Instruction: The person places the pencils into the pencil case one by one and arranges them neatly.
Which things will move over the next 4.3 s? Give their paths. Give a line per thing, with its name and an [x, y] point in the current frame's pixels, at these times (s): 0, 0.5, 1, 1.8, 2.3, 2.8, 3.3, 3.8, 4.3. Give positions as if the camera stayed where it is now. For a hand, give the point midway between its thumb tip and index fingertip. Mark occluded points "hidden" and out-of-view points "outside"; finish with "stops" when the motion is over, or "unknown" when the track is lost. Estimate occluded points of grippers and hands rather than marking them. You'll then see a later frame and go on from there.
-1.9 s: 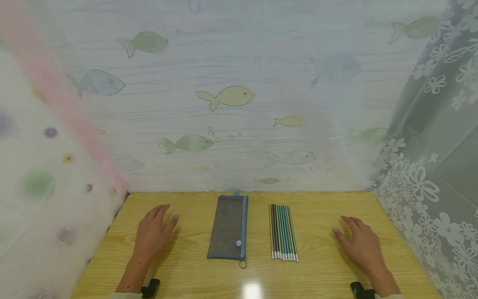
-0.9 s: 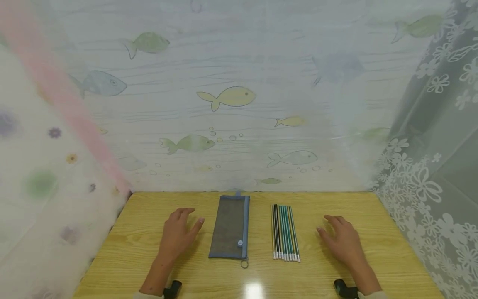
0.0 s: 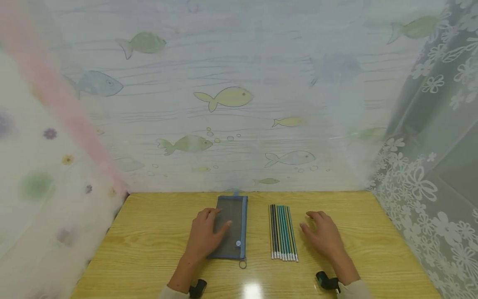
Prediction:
left hand: [223, 216] [235, 217] [242, 218] [240, 220] [240, 222] [239, 223] [241, 225] stops
right hand: [302, 218] [295, 219] [290, 218] [292, 230] [295, 233] [294, 232] [295, 233] [294, 229] [288, 227]

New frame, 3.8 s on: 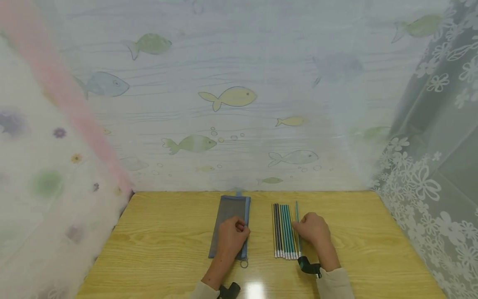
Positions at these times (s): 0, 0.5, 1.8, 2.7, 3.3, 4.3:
teal pencil with white eraser: [299, 229] [291, 229] [266, 228] [254, 225] stops
right hand: [296, 227] [291, 226] [265, 224] [253, 221] stops

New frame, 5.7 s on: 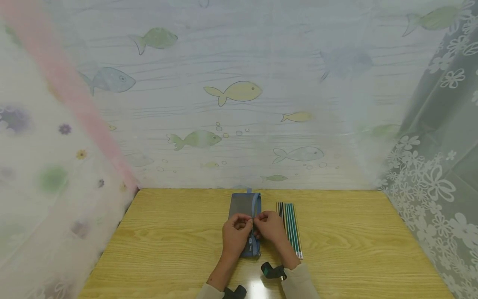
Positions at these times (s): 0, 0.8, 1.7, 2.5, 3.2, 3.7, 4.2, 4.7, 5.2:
yellow pencil with white eraser: [298, 230] hidden [300, 231] [303, 232] [303, 232] [303, 232] [298, 229] [289, 227] [281, 227]
right hand: [252, 220] [270, 215] [297, 221] [300, 226] [301, 227] [302, 227] [299, 224] [289, 220] [280, 222]

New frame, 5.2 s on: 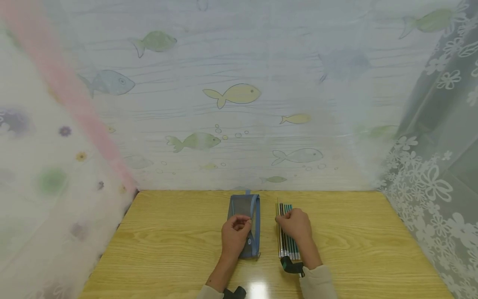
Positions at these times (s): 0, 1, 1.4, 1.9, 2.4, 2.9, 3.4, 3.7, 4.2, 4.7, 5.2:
yellow pencil with white eraser: [280, 228] [264, 227] [260, 227] [259, 226] [257, 227] [254, 225] [253, 226] hidden hidden hidden hidden
right hand: [280, 223] [263, 222] [258, 221] [257, 219] [255, 218] [254, 219] [253, 220] [252, 219] [256, 216] [261, 216] [269, 215]

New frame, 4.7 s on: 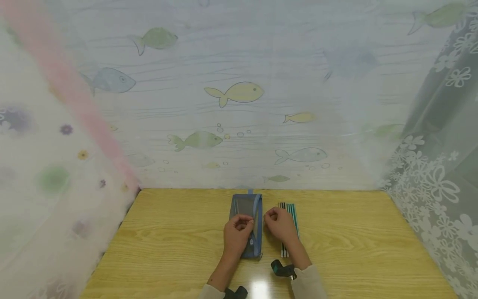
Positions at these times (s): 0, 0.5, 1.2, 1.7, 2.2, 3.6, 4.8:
right hand: [263, 216] [271, 215] [286, 214] [295, 217] [295, 220] [296, 227] [297, 225]

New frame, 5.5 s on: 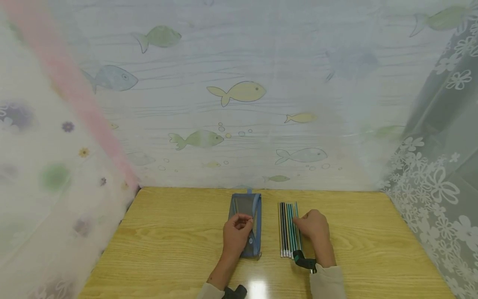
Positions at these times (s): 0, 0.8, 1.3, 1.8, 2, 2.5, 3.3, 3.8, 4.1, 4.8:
teal pencil with white eraser: [299, 229] [285, 228] [278, 229] [272, 229] [269, 227] [267, 227] [265, 226] [262, 226] hidden hidden
right hand: [297, 224] [285, 222] [278, 222] [272, 221] [270, 220] [266, 221] [264, 218] [260, 217] [261, 217] [278, 213]

